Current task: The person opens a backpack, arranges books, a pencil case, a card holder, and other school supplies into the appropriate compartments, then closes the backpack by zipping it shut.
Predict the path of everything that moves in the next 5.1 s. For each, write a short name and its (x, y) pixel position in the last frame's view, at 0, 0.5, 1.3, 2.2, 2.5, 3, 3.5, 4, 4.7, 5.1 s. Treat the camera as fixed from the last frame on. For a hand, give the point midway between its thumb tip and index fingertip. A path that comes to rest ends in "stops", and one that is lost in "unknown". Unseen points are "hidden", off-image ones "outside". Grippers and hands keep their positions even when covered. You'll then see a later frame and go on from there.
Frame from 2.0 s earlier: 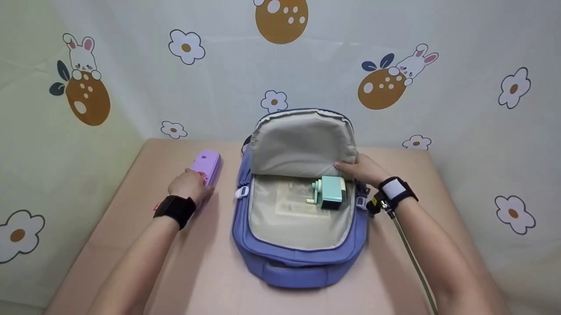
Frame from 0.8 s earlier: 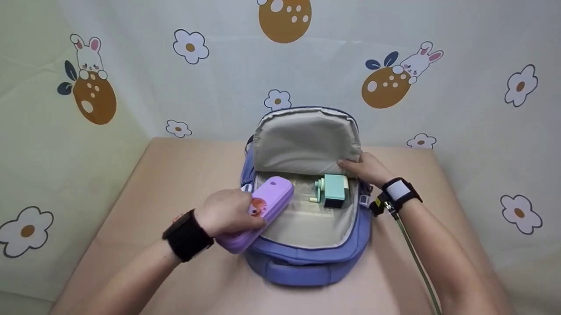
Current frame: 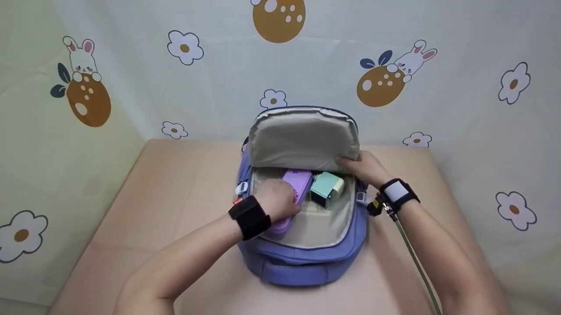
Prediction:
left hand: (287, 209) (289, 197) (245, 176) (254, 168) (254, 175) (248, 194) (246, 214) (253, 236) (314, 244) (325, 239)
right hand: (336, 162) (335, 161) (334, 161) (337, 167) (344, 173) (345, 187) (353, 213) (346, 231) (341, 233) (348, 220)

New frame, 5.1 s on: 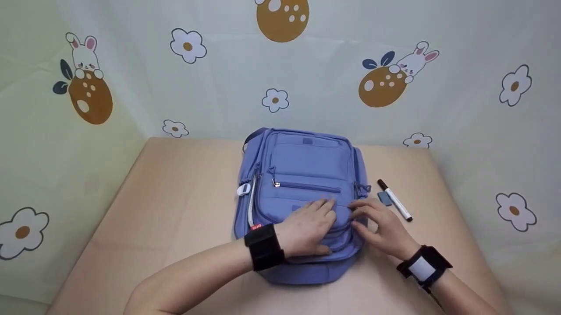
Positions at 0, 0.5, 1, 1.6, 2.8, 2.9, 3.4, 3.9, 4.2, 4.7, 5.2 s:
left hand: (327, 238) (330, 245) (332, 253) (325, 246) (327, 243) (327, 243) (324, 246) (310, 245) (313, 239) stops
right hand: (350, 219) (358, 183) (355, 186) (355, 186) (361, 211) (360, 213) (359, 219) (359, 220) (361, 228) (357, 248) (349, 256)

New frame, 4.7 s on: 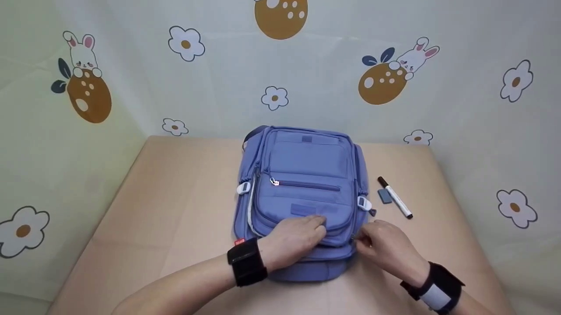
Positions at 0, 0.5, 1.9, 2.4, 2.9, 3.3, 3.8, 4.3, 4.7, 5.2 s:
left hand: (314, 236) (313, 238) (299, 237) (267, 228) (268, 227) (269, 227) (268, 227) (268, 229) (274, 236) (296, 252)
right hand: (357, 245) (349, 254) (346, 241) (346, 246) (320, 249) (295, 246) (315, 237) (328, 240) (328, 235) (329, 235)

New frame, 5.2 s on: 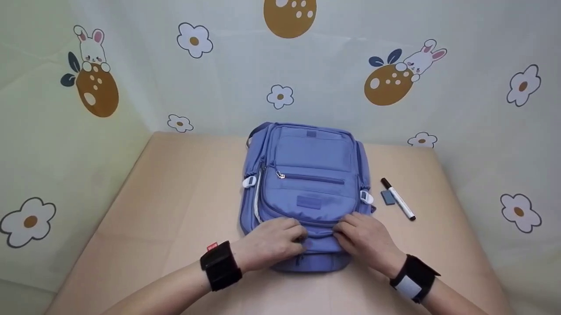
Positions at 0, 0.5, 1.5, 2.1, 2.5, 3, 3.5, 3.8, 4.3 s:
left hand: (299, 250) (294, 247) (259, 229) (262, 230) (261, 228) (256, 221) (246, 214) stops
right hand: (332, 234) (331, 234) (333, 233) (310, 233) (289, 234) (290, 229) (292, 230) (292, 230) (272, 227)

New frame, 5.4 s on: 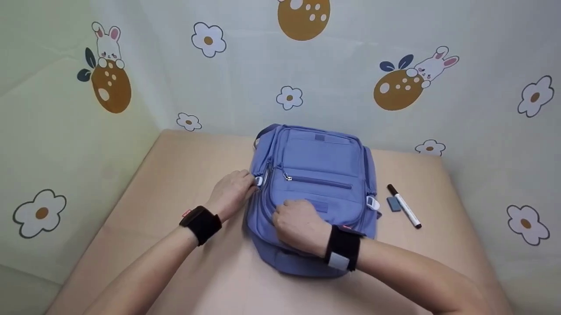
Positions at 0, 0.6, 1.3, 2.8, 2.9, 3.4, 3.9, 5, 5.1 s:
left hand: (252, 190) (253, 188) (252, 181) (256, 170) (255, 171) (264, 166) (266, 174) (260, 186) (259, 190)
right hand: (278, 224) (272, 217) (265, 212) (267, 221) (269, 222) (296, 211) (299, 220) stops

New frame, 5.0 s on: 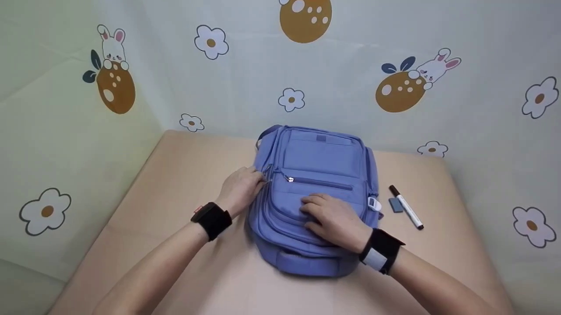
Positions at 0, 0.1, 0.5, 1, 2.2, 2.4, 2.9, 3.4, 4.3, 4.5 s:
left hand: (262, 185) (261, 189) (262, 192) (260, 192) (273, 220) (272, 220) (272, 221) (296, 229) (304, 233) (309, 235)
right hand: (299, 219) (299, 219) (300, 219) (321, 222) (328, 224) (337, 226) (351, 227) (350, 226) (361, 215) (358, 215)

